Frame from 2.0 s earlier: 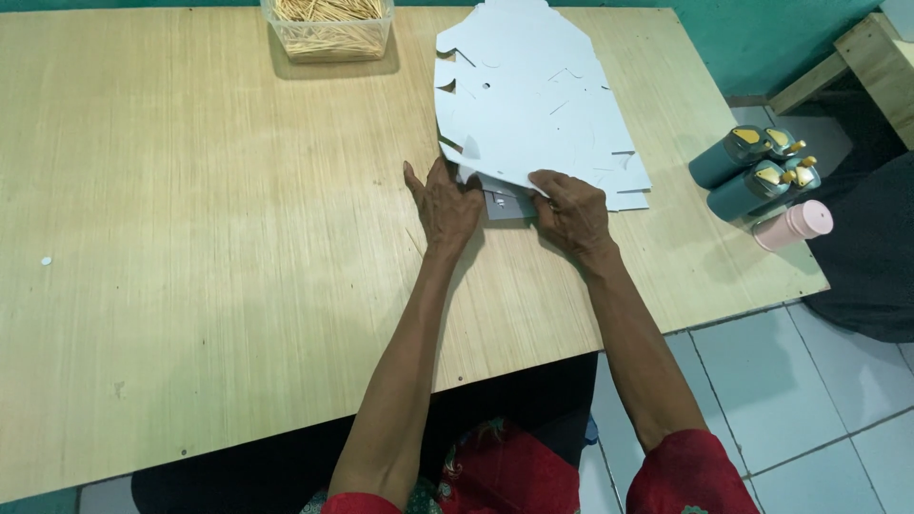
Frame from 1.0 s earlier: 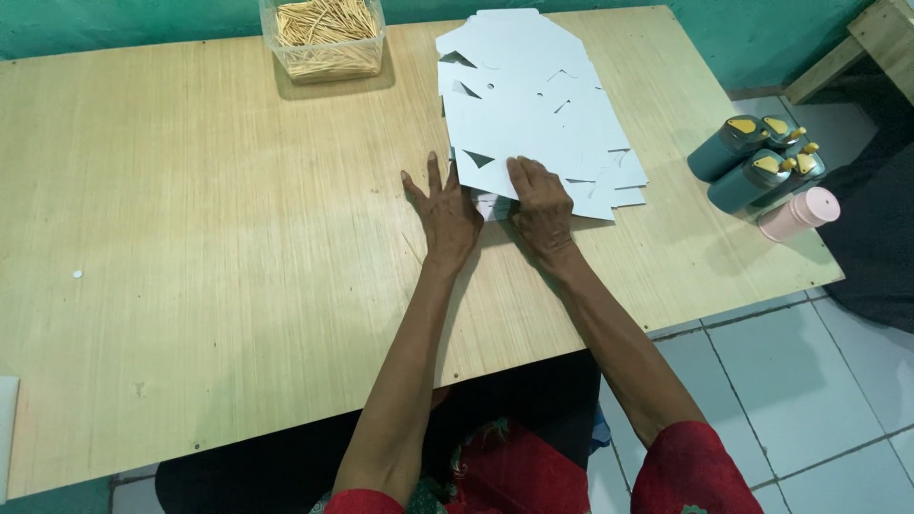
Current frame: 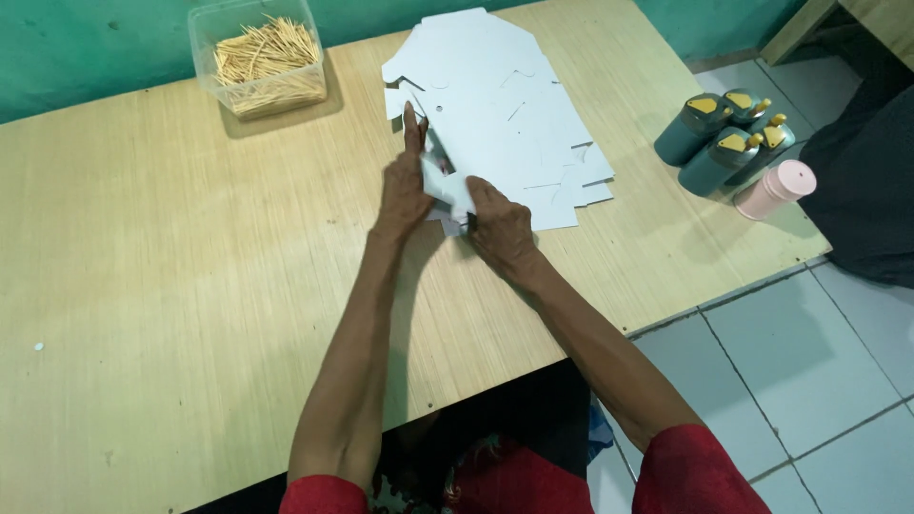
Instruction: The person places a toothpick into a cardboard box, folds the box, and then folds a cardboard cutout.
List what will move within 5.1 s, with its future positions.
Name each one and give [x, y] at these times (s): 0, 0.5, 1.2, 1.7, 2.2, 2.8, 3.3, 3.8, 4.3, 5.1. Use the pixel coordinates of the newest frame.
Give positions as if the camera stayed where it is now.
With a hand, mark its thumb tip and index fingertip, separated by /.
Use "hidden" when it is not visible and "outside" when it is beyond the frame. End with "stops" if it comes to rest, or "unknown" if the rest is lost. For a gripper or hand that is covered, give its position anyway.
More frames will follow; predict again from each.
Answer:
die-cut cardboard box blank, white with grey back: [483, 123] [490, 117] [463, 126] [440, 141] [483, 107] [476, 100] [484, 85] [419, 70] [123, 169] [290, 275]
left hand: [446, 162]/[407, 98] [467, 171]/[454, 151] [450, 172]/[434, 158] [410, 174]/[410, 154] [502, 158]/[489, 186] [421, 109]/[362, 132] [491, 159]/[471, 78] [326, 79]/[338, 63] [283, 26]/[293, 5] [289, 307]/[281, 277]
right hand: [475, 206]/[465, 178] [497, 186]/[495, 170] [482, 200]/[460, 164] [476, 197]/[445, 156] [488, 160]/[474, 132] [526, 168]/[511, 134] [534, 108]/[509, 97] [468, 63]/[434, 30] [355, 236]/[354, 221] [332, 366]/[345, 389]

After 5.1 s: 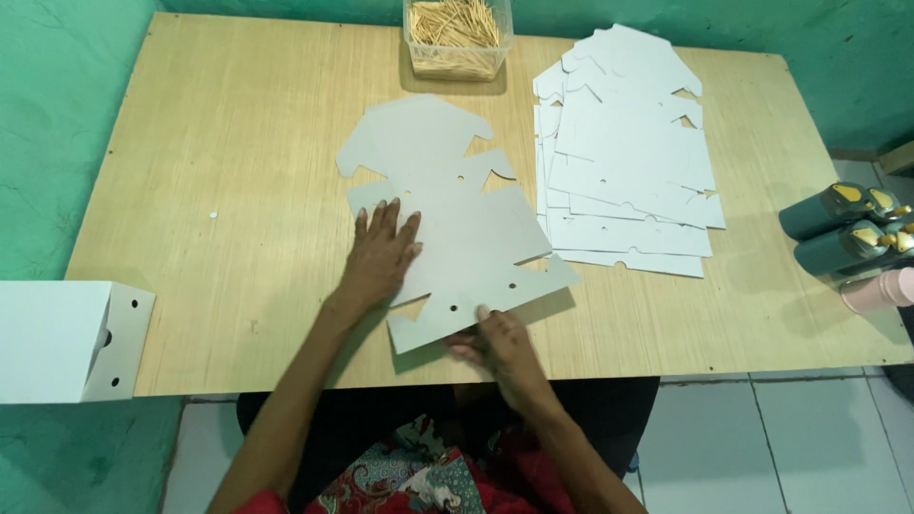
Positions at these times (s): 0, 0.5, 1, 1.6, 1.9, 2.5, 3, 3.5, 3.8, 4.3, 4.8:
die-cut cardboard box blank, white with grey back: [446, 217] [436, 216] [435, 215] [433, 221] [439, 220] [444, 213] [441, 213] [425, 229] stops
left hand: [423, 245]/[418, 216] [436, 266]/[427, 228] [440, 271]/[432, 234] [469, 311]/[458, 290] [448, 294]/[450, 266] [459, 303]/[477, 276] [471, 331]/[486, 305] [474, 323]/[482, 297] [482, 311]/[478, 271] stops
right hand: [479, 307]/[472, 331] [515, 305]/[510, 303] [446, 329]/[470, 284] [512, 268]/[528, 256] [493, 321]/[509, 296] [477, 331]/[477, 306] [492, 326]/[484, 309] [484, 259]/[521, 243] [494, 246]/[512, 250] [494, 212]/[504, 205] [502, 223]/[497, 248]

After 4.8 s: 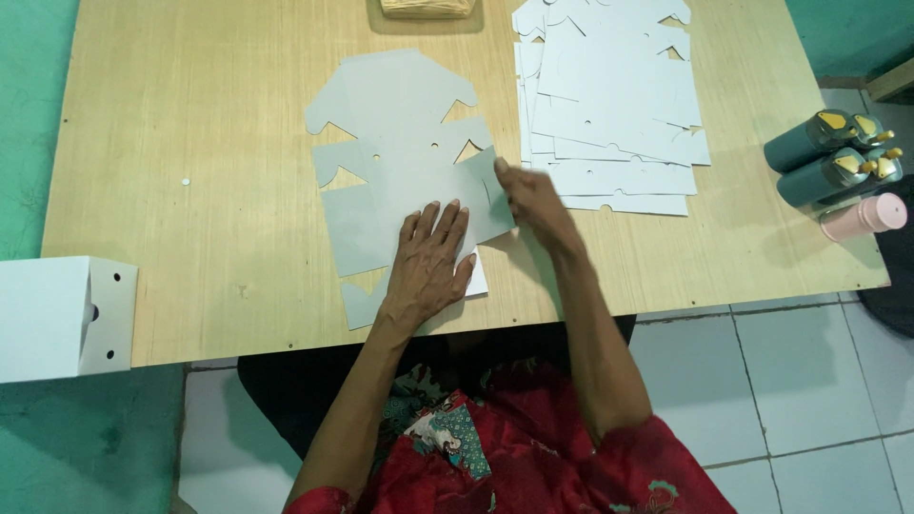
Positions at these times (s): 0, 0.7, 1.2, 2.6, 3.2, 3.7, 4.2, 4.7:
left hand: [475, 258]/[467, 215] [433, 189]/[438, 166] [451, 180]/[455, 156] [448, 185]/[454, 157] [446, 183]/[455, 154] [443, 197]/[457, 164] [421, 169]/[423, 153] [429, 172]/[424, 153]
right hand: [492, 169]/[489, 195] [426, 253]/[440, 211] [492, 134]/[494, 124] [497, 120]/[486, 121] [482, 96]/[484, 115] [434, 180]/[432, 152] [413, 166]/[422, 147] [468, 89]/[467, 81]

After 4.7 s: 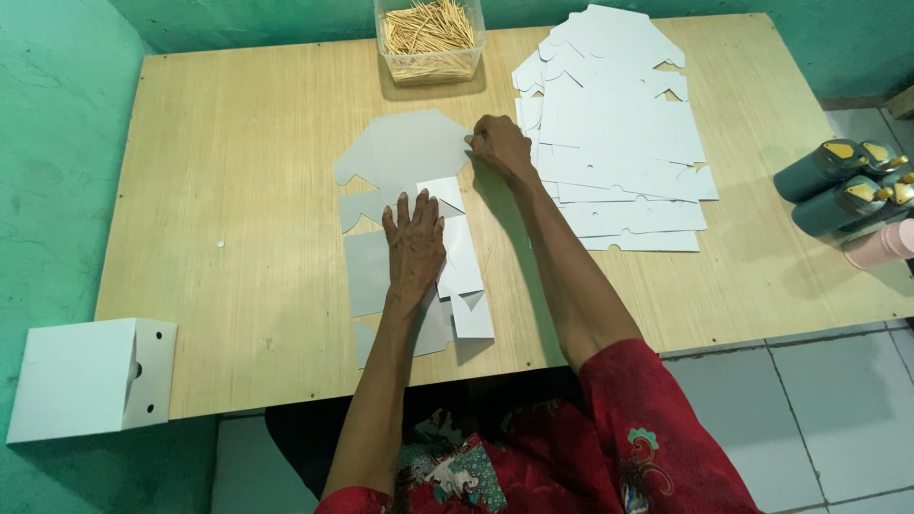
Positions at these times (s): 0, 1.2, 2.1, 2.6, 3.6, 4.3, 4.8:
die-cut cardboard box blank, white with grey back: [407, 231] [407, 225] [404, 218] [409, 215] [407, 210] stops
left hand: [441, 217]/[436, 199] [442, 215]/[438, 198] [429, 173]/[438, 149] [425, 169]/[435, 145] [430, 167]/[436, 141] [428, 158]/[438, 141] [442, 221]/[441, 203]
right hand: [475, 138]/[474, 131] [437, 168]/[444, 131] [439, 176]/[445, 150] [438, 172]/[446, 150] [442, 165]/[448, 147] [424, 252]/[439, 219] [436, 256]/[442, 220]

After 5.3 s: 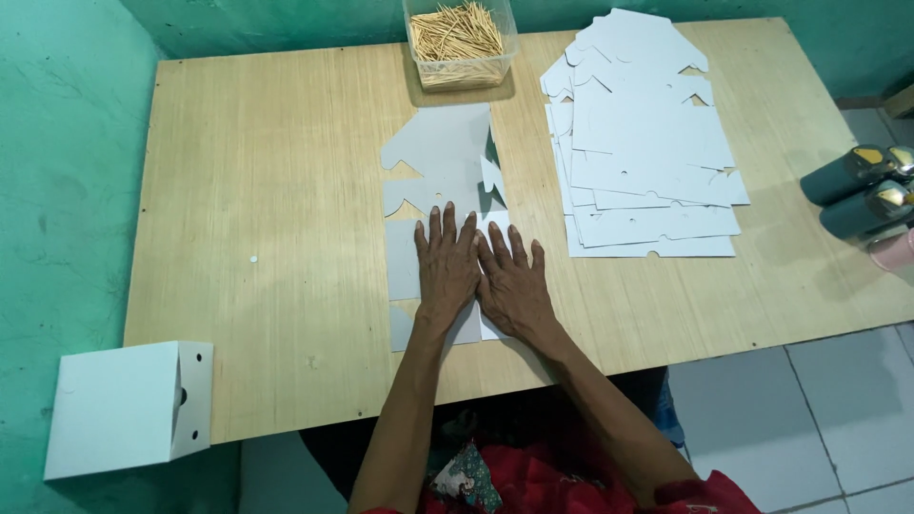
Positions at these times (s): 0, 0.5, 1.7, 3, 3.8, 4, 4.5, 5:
left hand: [476, 238]/[474, 215] [476, 238]/[474, 215] [485, 275]/[486, 247] [425, 326]/[371, 321] [463, 332]/[455, 308] [476, 339]/[468, 311] [414, 301]/[379, 280] [411, 272]/[389, 272]
right hand: [479, 274]/[476, 238] [479, 274]/[476, 236] [511, 248]/[496, 226] [474, 269]/[478, 237] [474, 308]/[470, 284] [474, 315]/[472, 279] [460, 313]/[463, 298] [454, 314]/[445, 280]

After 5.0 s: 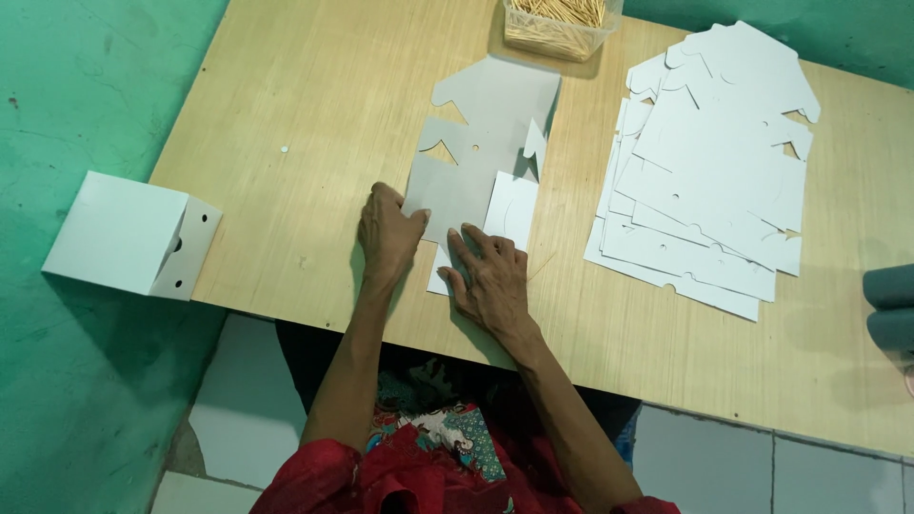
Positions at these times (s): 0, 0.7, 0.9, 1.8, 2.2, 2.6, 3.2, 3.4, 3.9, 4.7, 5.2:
die-cut cardboard box blank, white with grey back: [477, 177] [496, 179] [495, 180] [492, 180] [496, 179] [499, 176] [499, 184] [500, 184] [500, 178] [498, 177] [492, 182]
left hand: [422, 214]/[401, 207] [504, 249]/[476, 209] [508, 250]/[476, 208] [450, 146]/[418, 131] [468, 151]/[462, 128] [510, 181]/[488, 153] [473, 111]/[445, 85] [472, 106]/[441, 80] [469, 96]/[457, 78] [529, 151]/[486, 86] [470, 147]/[445, 89]
right hand: [444, 268]/[450, 234] [449, 272]/[460, 265] [479, 250]/[477, 245] [467, 235]/[473, 207] [466, 236]/[472, 207] [471, 239]/[471, 212] [468, 238]/[474, 210] [468, 238]/[474, 209] [469, 237]/[474, 210] [468, 235]/[473, 207] [495, 209]/[490, 190]

